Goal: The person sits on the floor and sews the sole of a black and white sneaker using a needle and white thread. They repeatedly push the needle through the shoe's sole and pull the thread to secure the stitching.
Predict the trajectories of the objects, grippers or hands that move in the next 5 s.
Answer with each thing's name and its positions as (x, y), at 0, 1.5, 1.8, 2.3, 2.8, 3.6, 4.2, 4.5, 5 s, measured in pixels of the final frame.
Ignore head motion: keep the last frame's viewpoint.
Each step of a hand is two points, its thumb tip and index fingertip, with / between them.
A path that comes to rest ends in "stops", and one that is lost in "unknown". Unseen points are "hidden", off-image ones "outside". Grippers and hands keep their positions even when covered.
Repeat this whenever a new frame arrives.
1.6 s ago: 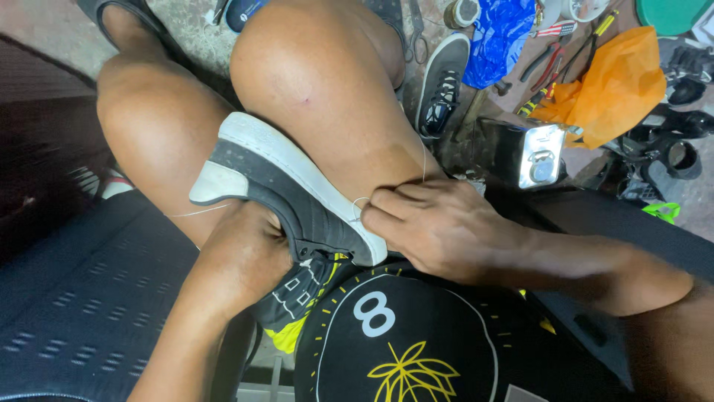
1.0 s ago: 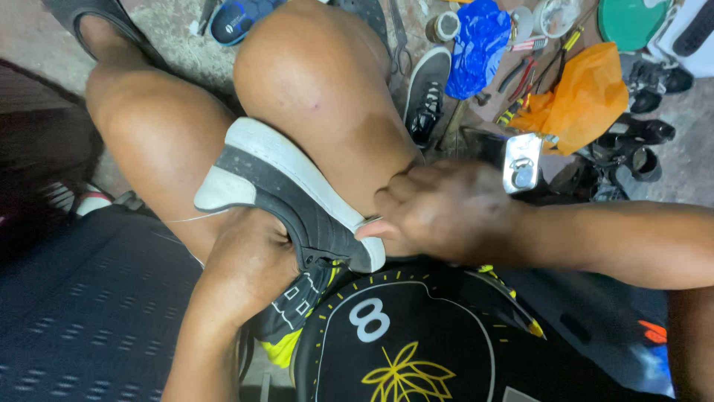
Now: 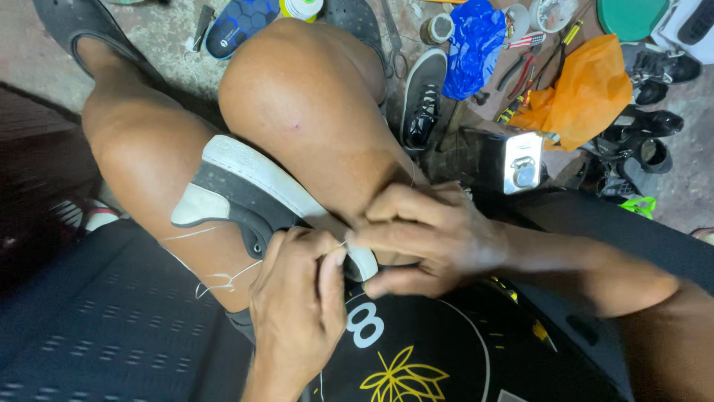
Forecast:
black and white sneaker: (266, 207) (280, 207) (270, 210) (270, 216) (270, 213) (281, 212) (271, 219) (271, 221) (277, 214)
sewing awl needle: hidden (386, 242) (379, 248) (363, 242) (396, 241) (415, 180) (372, 223) (381, 197) (399, 213)
white thread: (345, 241) (360, 165) (351, 168) (159, 278) (349, 177) (376, 221) (389, 163) (388, 149) (385, 167)
left hand: (334, 251)/(328, 239) (287, 282)/(268, 250) (283, 284)/(245, 261) (17, 274)/(25, 316) (282, 266)/(271, 254) (292, 267)/(294, 245) (304, 271)/(297, 267) (297, 276)/(285, 273) (321, 258)/(310, 257)
right hand: (372, 283)/(361, 239) (394, 240)/(363, 211) (365, 293)/(344, 225) (338, 271)/(327, 221) (402, 272)/(354, 205) (394, 206)/(395, 219) (338, 239)/(360, 244) (358, 221)/(377, 226) (410, 219)/(394, 203)

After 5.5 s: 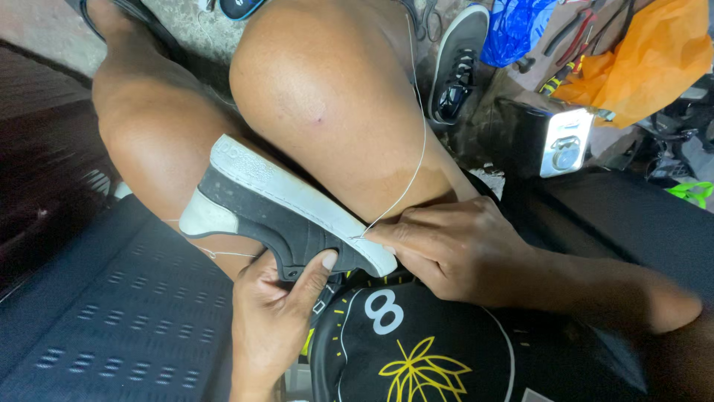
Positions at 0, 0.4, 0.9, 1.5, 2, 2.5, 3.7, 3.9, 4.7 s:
black and white sneaker: (284, 210) (285, 210) (286, 207) (284, 200) (284, 220) (277, 225) (286, 207) stops
sewing awl needle: (361, 237) (362, 236) (361, 230) hidden hidden (352, 247) hidden hidden (381, 233)
white thread: (414, 176) (414, 176) (414, 176) (414, 176) (232, 298) (238, 306) (413, 174) (413, 168) (369, 221)
left hand: (330, 257)/(328, 255) (331, 257)/(329, 254) (342, 251)/(332, 249) (337, 240)/(335, 235) (209, 282)/(220, 283) (262, 286)/(243, 279) (305, 266)/(307, 265) (292, 267)/(295, 258) (286, 254)/(294, 258)
right hand: (399, 250)/(373, 231) (399, 252)/(372, 231) (397, 266)/(376, 230) (370, 266)/(364, 237) (378, 257)/(371, 241) (365, 255)/(367, 246) (372, 251)/(375, 242) (389, 263)/(368, 242) (373, 250)/(411, 215)

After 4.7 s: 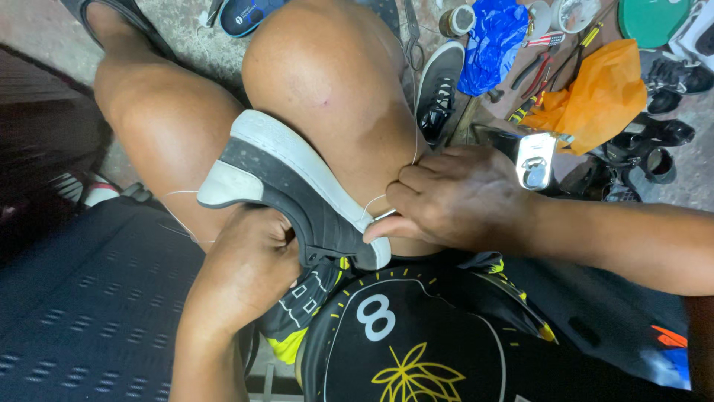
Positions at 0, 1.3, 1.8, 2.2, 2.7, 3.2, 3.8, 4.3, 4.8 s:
black and white sneaker: (291, 191) (283, 177) (285, 181) (279, 171) (288, 185) (293, 192) stops
sewing awl needle: (385, 214) (443, 220) (405, 233) (375, 243) (380, 232) (404, 230) (394, 227) (386, 224) (388, 210)
white thread: (377, 199) (376, 236) (390, 169) (443, 154) (250, 258) (374, 209) (427, 177) (425, 159) (422, 139)
left hand: (290, 236)/(298, 241) (375, 248)/(365, 183) (401, 252)/(338, 169) (351, 252)/(335, 212) (205, 259)/(175, 311) (296, 248)/(289, 243) (289, 245)/(279, 248) (296, 243)/(267, 258) (301, 257)/(300, 242)
right hand: (378, 230)/(413, 198) (414, 251)/(415, 241) (513, 76)/(527, 52) (403, 232)/(377, 195) (356, 262)/(348, 203) (409, 257)/(380, 190) (510, 133)/(506, 122) (397, 234)/(399, 215) (412, 204)/(421, 226)

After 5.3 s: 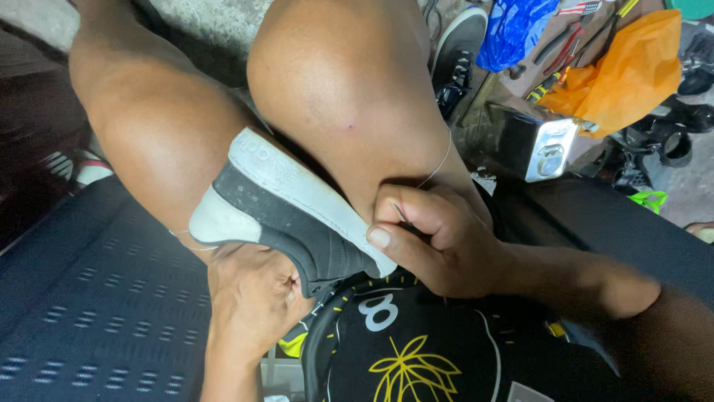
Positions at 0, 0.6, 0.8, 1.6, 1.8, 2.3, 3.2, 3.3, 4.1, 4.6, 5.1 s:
black and white sneaker: (290, 209) (293, 205) (293, 212) (296, 209) (298, 208) (297, 210) (292, 203) (288, 193) (308, 221) stops
sewing awl needle: (403, 217) hidden hidden (376, 243) (375, 241) (372, 236) hidden hidden (386, 253) (382, 247) (367, 251)
white thread: (438, 165) (438, 204) (452, 194) (452, 194) (452, 194) (452, 194) (452, 194) (452, 194) (223, 382) (167, 305) (267, 339)
left hand: (307, 272)/(291, 283) (351, 281)/(296, 279) (338, 259)/(332, 257) (338, 258)/(332, 258) (342, 256)/(337, 252) (347, 255)/(336, 253) (337, 249)/(334, 243) (318, 256)/(311, 249) (235, 307)/(223, 308) (291, 284)/(266, 270) (250, 260)/(270, 252)
right hand: (375, 234)/(398, 242) (527, 171)/(489, 154) (447, 239)/(417, 225) (420, 252)/(388, 237) (413, 260)/(389, 236) (420, 269)/(384, 232) (376, 261)/(366, 240) (399, 266)/(368, 241) (378, 255)/(379, 249) stops

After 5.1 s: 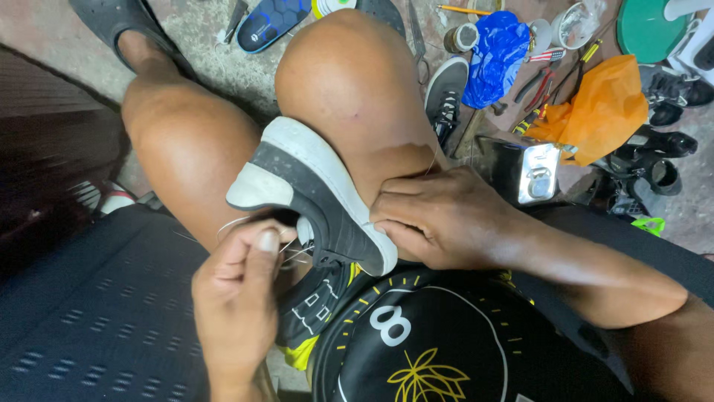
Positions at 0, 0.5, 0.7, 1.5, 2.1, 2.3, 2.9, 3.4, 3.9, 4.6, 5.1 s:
black and white sneaker: (316, 195) (315, 195) (315, 197) (311, 197) (312, 194) (316, 194) (316, 194) (305, 179) (294, 186) (309, 191) (310, 193)
sewing awl needle: (371, 224) hidden hidden hidden (401, 201) hidden hidden hidden hidden (396, 232) (387, 230)
white thread: (292, 250) (437, 157) (436, 159) (426, 159) (395, 198) (395, 208) (373, 233) (271, 215) (398, 190) (404, 165) (403, 173)
left hand: (267, 234)/(284, 232) (313, 234)/(302, 245) (316, 242)/(311, 249) (306, 246)/(307, 251) (301, 232)/(297, 227) (319, 241)/(303, 232) (361, 252)/(349, 216) (407, 254)/(367, 185) (399, 249)/(344, 176) (292, 263)/(265, 263) (300, 255)/(286, 244)
right hand: (383, 227)/(383, 222) (386, 230)/(383, 221) (387, 229)/(387, 222) (380, 240)/(402, 217) (427, 197)/(450, 177) (426, 220)/(443, 201) (411, 219)/(395, 199) (388, 230)/(391, 225) (458, 196)/(439, 174) (383, 281)/(369, 207) (359, 259)/(355, 199)

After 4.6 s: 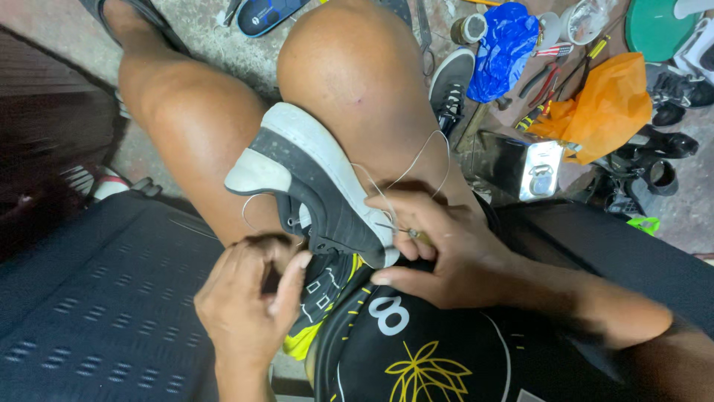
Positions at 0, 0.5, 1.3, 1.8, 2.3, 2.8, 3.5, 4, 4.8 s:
black and white sneaker: (316, 184) (317, 186) (315, 186) (314, 186) (315, 184) (306, 182) (312, 189) (314, 189) (304, 198)
sewing awl needle: (404, 230) (395, 227) (396, 226) (396, 225) (398, 225) (390, 224) (390, 232) (457, 177) (447, 151)
white thread: (415, 162) (414, 171) (248, 264) (195, 228) (286, 248) (283, 219) (420, 172) (418, 204) (393, 217)
left hand: (297, 257)/(270, 256) (305, 249)/(292, 237) (261, 267)/(205, 291) (82, 235)/(71, 251) (309, 246)/(273, 249) (252, 235)/(257, 230) (317, 225)/(300, 243) (318, 240)/(310, 228) (303, 238)/(299, 238)
right hand: (388, 279)/(377, 203) (365, 256)/(364, 195) (367, 255)/(362, 191) (367, 253)/(363, 193) (370, 255)/(365, 193) (366, 257)/(361, 187) (393, 242)/(400, 219) (485, 181)/(484, 204) (425, 176)/(437, 201)

